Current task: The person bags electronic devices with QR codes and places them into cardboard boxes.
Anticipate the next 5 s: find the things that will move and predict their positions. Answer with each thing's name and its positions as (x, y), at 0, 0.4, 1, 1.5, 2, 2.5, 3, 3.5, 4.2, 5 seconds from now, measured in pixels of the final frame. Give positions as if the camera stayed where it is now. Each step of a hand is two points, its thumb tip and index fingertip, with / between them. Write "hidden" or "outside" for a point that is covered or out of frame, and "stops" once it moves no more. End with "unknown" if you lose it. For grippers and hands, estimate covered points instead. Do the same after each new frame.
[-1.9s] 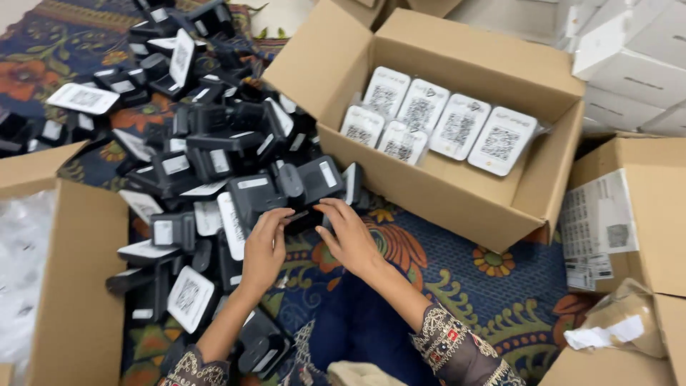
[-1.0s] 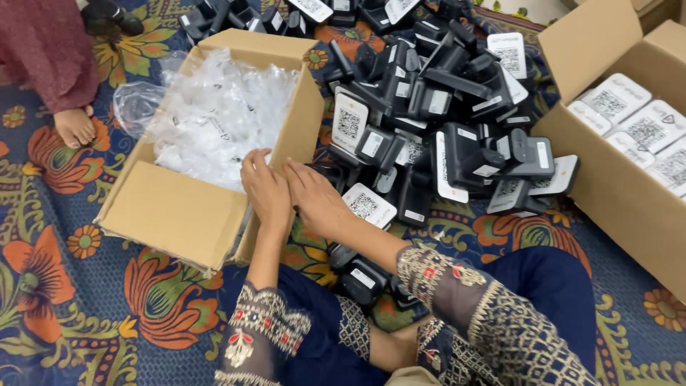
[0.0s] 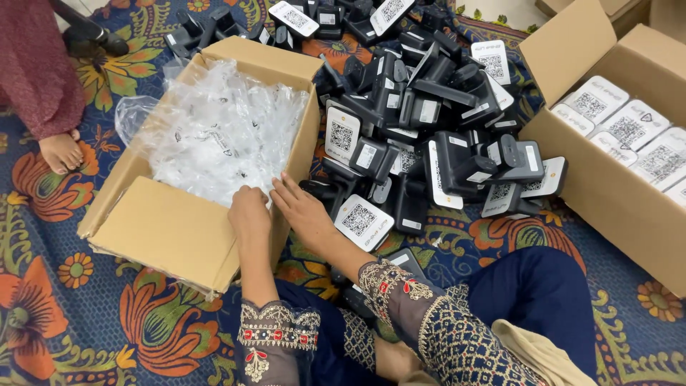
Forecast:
clear plastic bag: hidden hidden (274, 168) (416, 198) (431, 217) (440, 241) (436, 207) (445, 209) (452, 216) (417, 214)
left hand: (261, 200)/(263, 199) (270, 209)/(261, 207) (281, 180)/(282, 169) (436, 256)/(449, 235) (458, 263)/(469, 251) (416, 229)/(403, 219) (393, 170)/(390, 175) (400, 167)/(396, 168) (407, 173)/(400, 173) (465, 188)/(460, 170)
right hand: (297, 215)/(274, 189) (305, 220)/(279, 193) (282, 226)/(276, 188) (462, 235)/(461, 229) (459, 245)/(453, 233) (475, 252)/(463, 239) (496, 224)/(477, 222) (496, 224)/(482, 198) (496, 227)/(495, 198) (468, 237)/(484, 198)

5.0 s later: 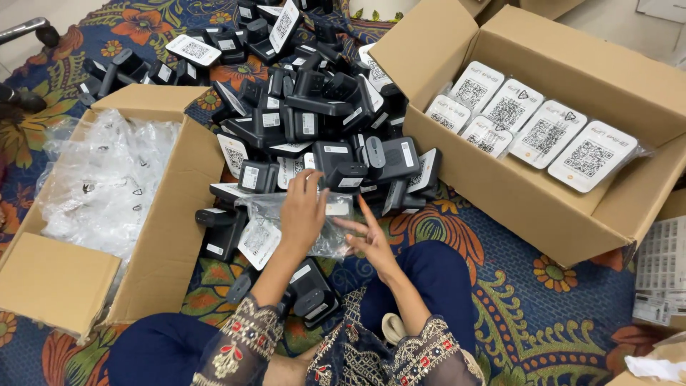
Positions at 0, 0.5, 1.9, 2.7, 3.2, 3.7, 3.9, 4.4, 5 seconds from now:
clear plastic bag: (295, 223) (294, 226) (313, 232) (311, 258) (316, 250) (288, 187) (284, 196) (275, 158) (273, 174)
black device with white QR code face: (339, 166) (336, 172) (363, 211) (367, 222) (377, 213) (360, 219) (364, 212) (349, 234) (361, 215)
left hand: (328, 191)/(320, 175) (346, 186)/(326, 170) (320, 196)/(340, 210) (331, 216)/(334, 210) (326, 214)/(324, 210) (325, 209)/(325, 206) (322, 206)/(324, 205) (330, 213)/(340, 206) (344, 228)/(336, 205)
right hand: (347, 236)/(361, 196) (349, 233)/(355, 226) (392, 210)/(369, 205) (396, 214)/(374, 208) (403, 210)/(383, 203) (383, 218)/(368, 212) (383, 219)/(373, 210) (359, 232)/(356, 221) (365, 233)/(364, 214)

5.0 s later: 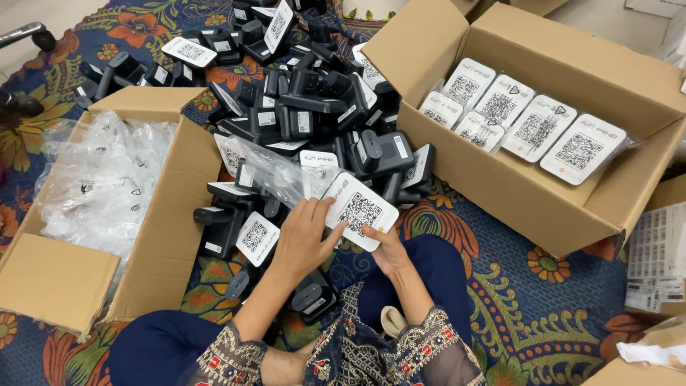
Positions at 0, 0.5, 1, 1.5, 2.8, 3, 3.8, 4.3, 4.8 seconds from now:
clear plastic bag: (270, 172) (302, 150) (297, 163) (262, 203) (269, 193) (298, 175) (299, 189) (295, 213) (288, 191)
black device with white QR code face: (359, 211) (358, 218) (354, 231) (357, 218) (359, 230) (361, 219) (367, 215) (361, 215) (348, 221)
left hand: (342, 223)/(333, 200) (339, 184)/(335, 179) (337, 186)/(339, 182) (335, 190)/(339, 186) (340, 216)/(351, 191) (320, 207)/(314, 203) (325, 211)/(324, 204) (359, 243)/(359, 230) (375, 204)/(374, 193)
right hand: (363, 228)/(361, 210) (362, 234)/(361, 214) (368, 246)/(361, 221) (365, 231)/(361, 211) (365, 234)/(359, 211) (372, 227)/(366, 208) (381, 220)/(375, 208) (373, 223)/(369, 209) (364, 229)/(368, 207)

